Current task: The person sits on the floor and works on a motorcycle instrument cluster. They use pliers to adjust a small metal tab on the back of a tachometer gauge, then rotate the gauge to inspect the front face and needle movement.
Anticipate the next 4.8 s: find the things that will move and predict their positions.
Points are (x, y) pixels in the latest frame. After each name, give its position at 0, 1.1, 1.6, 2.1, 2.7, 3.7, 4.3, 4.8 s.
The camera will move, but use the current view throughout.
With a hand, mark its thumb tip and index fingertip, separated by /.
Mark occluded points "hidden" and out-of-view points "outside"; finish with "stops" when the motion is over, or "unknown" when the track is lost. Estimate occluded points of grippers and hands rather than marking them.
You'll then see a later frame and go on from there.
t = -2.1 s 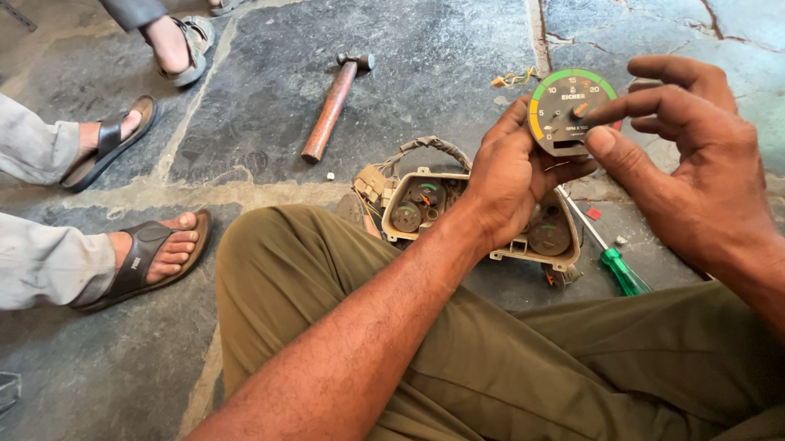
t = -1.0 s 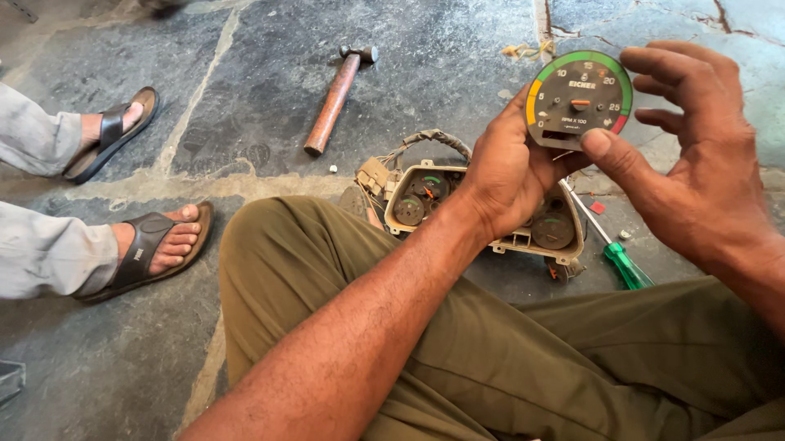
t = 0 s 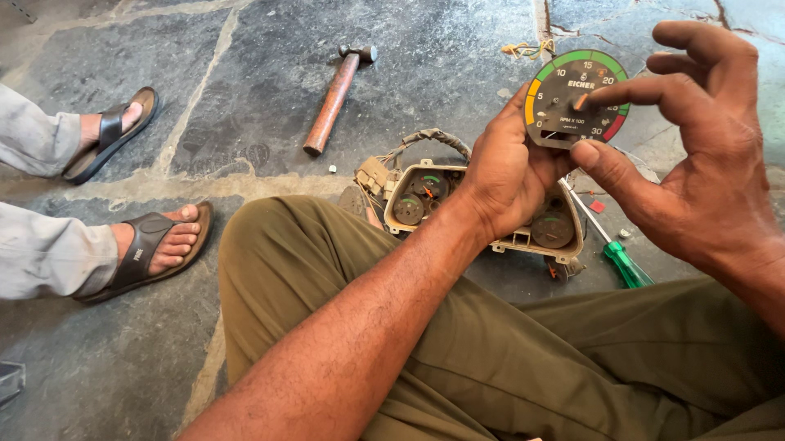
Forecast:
round tachometer gauge: (577, 99) (581, 105) (574, 101) (559, 91) (558, 98) (607, 113) (627, 104) (550, 101)
left hand: (537, 96)/(574, 74) (543, 100)/(580, 79) (533, 94)/(572, 80) (524, 92)/(558, 80) (523, 102)/(551, 91) (628, 125)/(599, 98) (596, 119)/(552, 112) (524, 96)/(552, 107)
right hand: (584, 156)/(615, 104) (575, 171)/(584, 105) (599, 142)/(621, 103) (608, 263)/(639, 226) (609, 131)/(642, 93) (647, 108)/(612, 98) (644, 103)/(660, 78) (657, 120)/(676, 89)

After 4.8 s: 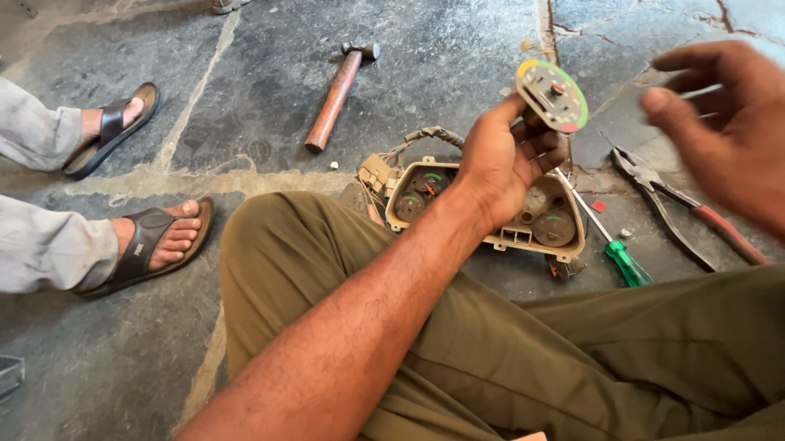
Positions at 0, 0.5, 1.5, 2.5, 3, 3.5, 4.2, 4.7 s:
round tachometer gauge: (551, 96) (546, 122) (520, 120) (494, 118) (507, 116) (514, 119) (517, 116) (509, 121)
pliers with red handle: (672, 205) (672, 205) (660, 149) (584, 160) (589, 162) (597, 172) (589, 182) (601, 172)
left hand: (525, 91)/(553, 101) (535, 82)/(551, 110) (517, 82)/(522, 112) (496, 82)/(498, 107) (511, 77)/(496, 119) (523, 89)/(516, 102) (511, 90)/(513, 94) (509, 83)/(510, 117)
right hand: (657, 115)/(676, 84) (669, 253)/(699, 200) (663, 184)/(649, 186) (617, 199)/(611, 157) (615, 193)/(631, 171) (609, 199)/(630, 187) (630, 182)/(630, 239) (611, 205)/(622, 209)

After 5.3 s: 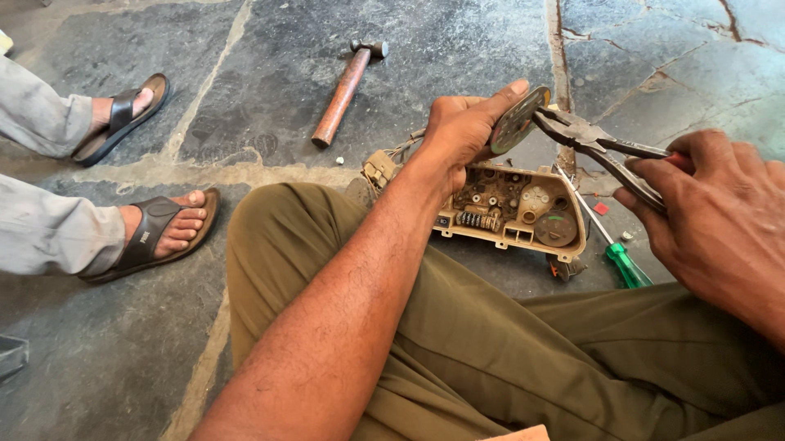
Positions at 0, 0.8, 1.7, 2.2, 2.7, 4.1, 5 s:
round tachometer gauge: (519, 120) (521, 118) (531, 115) (542, 113) (525, 104) (532, 113) (520, 114)
pliers with red handle: (611, 152) (611, 152) (603, 168) (599, 160) (629, 144) (611, 164) (613, 156)
left hand: (522, 87)/(517, 123) (524, 87)/(514, 123) (523, 89)/(531, 107) (528, 94)/(535, 89) (511, 70)/(524, 108) (529, 72)/(539, 104) (515, 74)/(513, 118)
right hand: (622, 199)/(642, 166) (617, 202)/(643, 170) (634, 189)/(616, 242) (641, 163)/(592, 208) (635, 187)/(637, 158) (618, 201)/(611, 217) (624, 202)/(632, 174)

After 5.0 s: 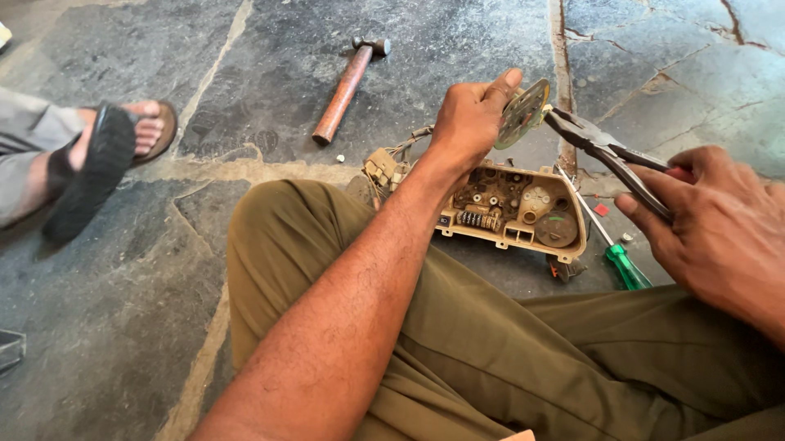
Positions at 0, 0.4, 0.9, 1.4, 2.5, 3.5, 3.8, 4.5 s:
left hand: (518, 74)/(515, 118) (524, 75)/(503, 128) (525, 75)/(504, 129) (532, 77)/(510, 127) (520, 72)/(520, 111) (529, 75)/(515, 127) (529, 74)/(528, 116) (522, 69)/(529, 102)
right hand: (626, 203)/(634, 175) (620, 201)/(630, 160) (622, 201)/(633, 161) (610, 209)/(626, 219) (612, 201)/(624, 176) (612, 207)/(633, 195) (605, 201)/(612, 218) (610, 194)/(615, 183)

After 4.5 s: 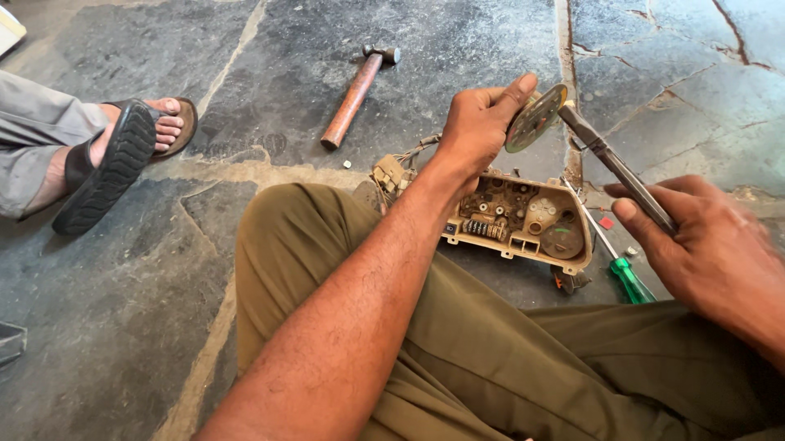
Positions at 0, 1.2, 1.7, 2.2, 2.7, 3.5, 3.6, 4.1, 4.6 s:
pliers with red handle: (618, 168) (617, 172) (608, 177) (644, 157) (626, 162) (621, 175) (620, 175) (611, 184) (620, 166)
left hand: (532, 82)/(537, 115) (543, 83)/(544, 117) (541, 82)/(552, 96) (527, 73)/(542, 94) (548, 83)/(539, 126) (550, 89)/(553, 91) (549, 89)/(552, 92) (550, 85)/(555, 84) (545, 85)/(544, 100)
right hand: (617, 208)/(621, 197) (614, 213)/(620, 223) (660, 192)/(639, 238) (640, 197)/(622, 201) (631, 208)/(646, 177) (621, 215)/(623, 243) (638, 214)/(623, 250) (648, 201)/(602, 228) (627, 212)/(641, 175)

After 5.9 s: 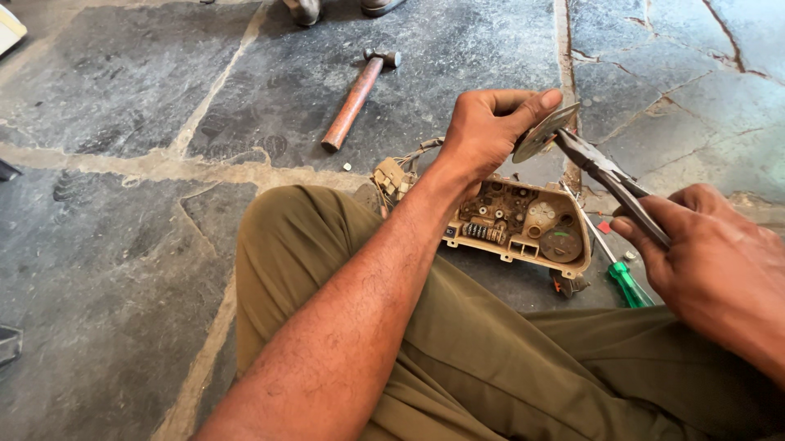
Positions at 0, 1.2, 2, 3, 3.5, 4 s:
round tachometer gauge: (546, 132) (548, 110) (539, 113) (551, 126) stops
left hand: (556, 99)/(555, 113) (547, 77)/(550, 89) (536, 82)/(537, 93) (556, 101)/(551, 112) (542, 86)/(549, 97) (553, 92)/(554, 104)
right hand: (624, 228)/(637, 222) (660, 198)/(614, 246) (616, 223)/(630, 210) (619, 224)/(650, 242) (660, 199)/(636, 251) (613, 227)/(624, 211)

